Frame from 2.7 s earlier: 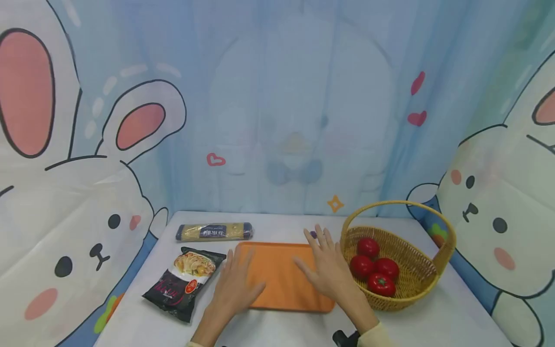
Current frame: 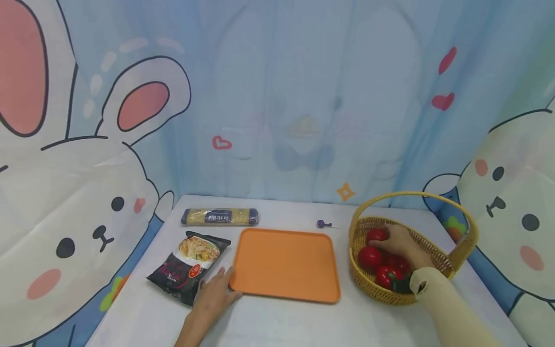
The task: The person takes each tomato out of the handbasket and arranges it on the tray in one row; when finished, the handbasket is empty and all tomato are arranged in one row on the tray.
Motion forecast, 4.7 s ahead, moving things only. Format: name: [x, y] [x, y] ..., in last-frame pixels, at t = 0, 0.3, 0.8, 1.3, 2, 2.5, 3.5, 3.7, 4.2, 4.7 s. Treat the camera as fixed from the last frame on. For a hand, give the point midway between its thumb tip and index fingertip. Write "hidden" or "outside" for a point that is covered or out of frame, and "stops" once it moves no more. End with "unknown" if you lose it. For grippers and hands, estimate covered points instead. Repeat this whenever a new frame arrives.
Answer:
red tomato: [376, 238] [377, 239] [381, 238] [381, 236] [382, 237] [380, 242] [304, 267] [292, 266] [270, 260] [260, 255]
right hand: [389, 234] [389, 238] [392, 236] [395, 233] [387, 234] [382, 236] [314, 261] [302, 260] [282, 257] [272, 252]

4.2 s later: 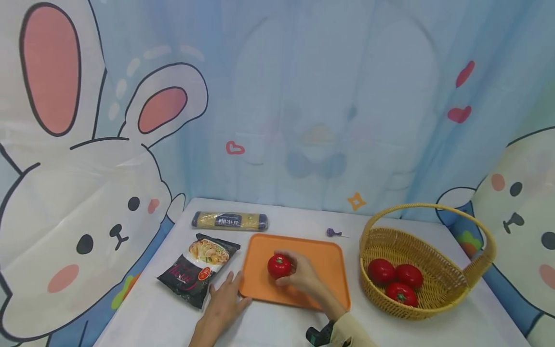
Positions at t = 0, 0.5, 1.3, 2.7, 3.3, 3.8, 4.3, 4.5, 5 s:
red tomato: [279, 266] [269, 261] [261, 256] stops
right hand: [290, 263] [281, 258] [274, 252] [298, 244] [345, 262] [385, 273] [400, 269] [400, 263] [392, 255]

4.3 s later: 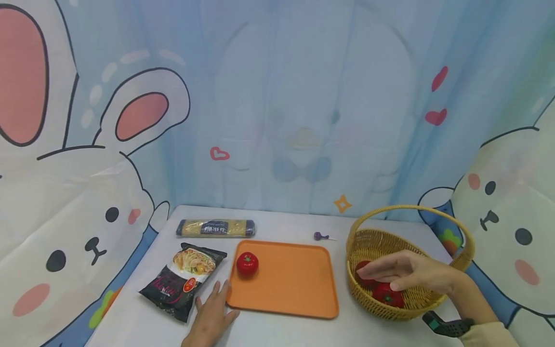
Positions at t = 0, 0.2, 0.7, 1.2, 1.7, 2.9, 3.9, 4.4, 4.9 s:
red tomato: [365, 274] [365, 274] [363, 265] [368, 253] [368, 253] [364, 271] [363, 266] [363, 269] [365, 261]
right hand: [387, 271] [386, 265] [379, 256] [379, 232] [382, 232] [373, 260] [372, 259] [372, 263] [373, 256]

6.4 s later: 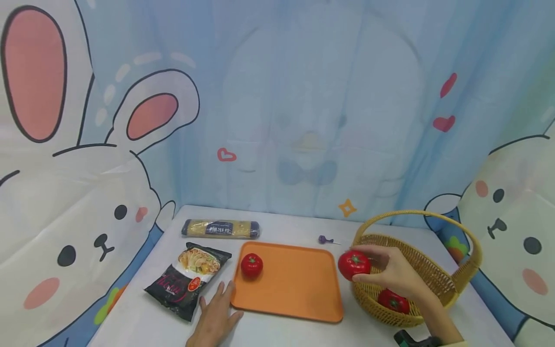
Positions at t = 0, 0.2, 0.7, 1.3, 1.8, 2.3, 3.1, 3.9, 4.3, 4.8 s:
red tomato: [355, 265] [339, 268] [302, 273] [286, 270] [281, 269] [277, 268] stops
right hand: [363, 258] [350, 261] [314, 264] [301, 265] [294, 263] [290, 262] [301, 253] [374, 273] [409, 265] [415, 267]

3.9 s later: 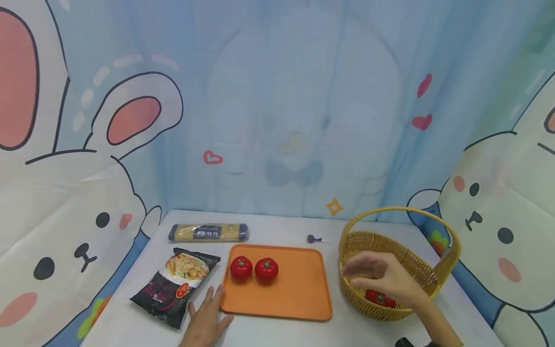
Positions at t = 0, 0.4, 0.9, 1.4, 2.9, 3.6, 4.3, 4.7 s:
red tomato: [386, 277] [386, 277] [384, 276] [354, 259] [356, 272] [355, 262] [363, 272] [361, 275]
right hand: [362, 269] [394, 260] [400, 262] [386, 241] [363, 264] [362, 257] [374, 265] [371, 266]

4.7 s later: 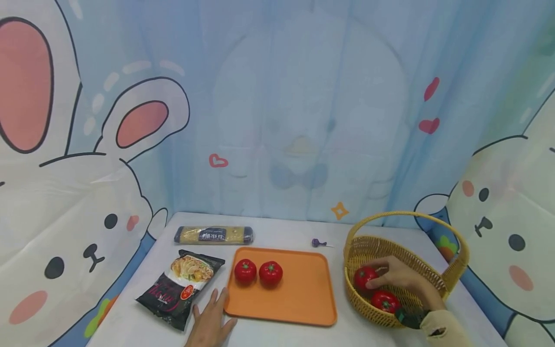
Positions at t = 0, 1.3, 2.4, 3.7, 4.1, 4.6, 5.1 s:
red tomato: [366, 280] [366, 268] [327, 257] [298, 272] [298, 274] stops
right hand: [376, 271] [378, 259] [341, 250] [313, 263] [312, 266] [310, 267] [311, 262]

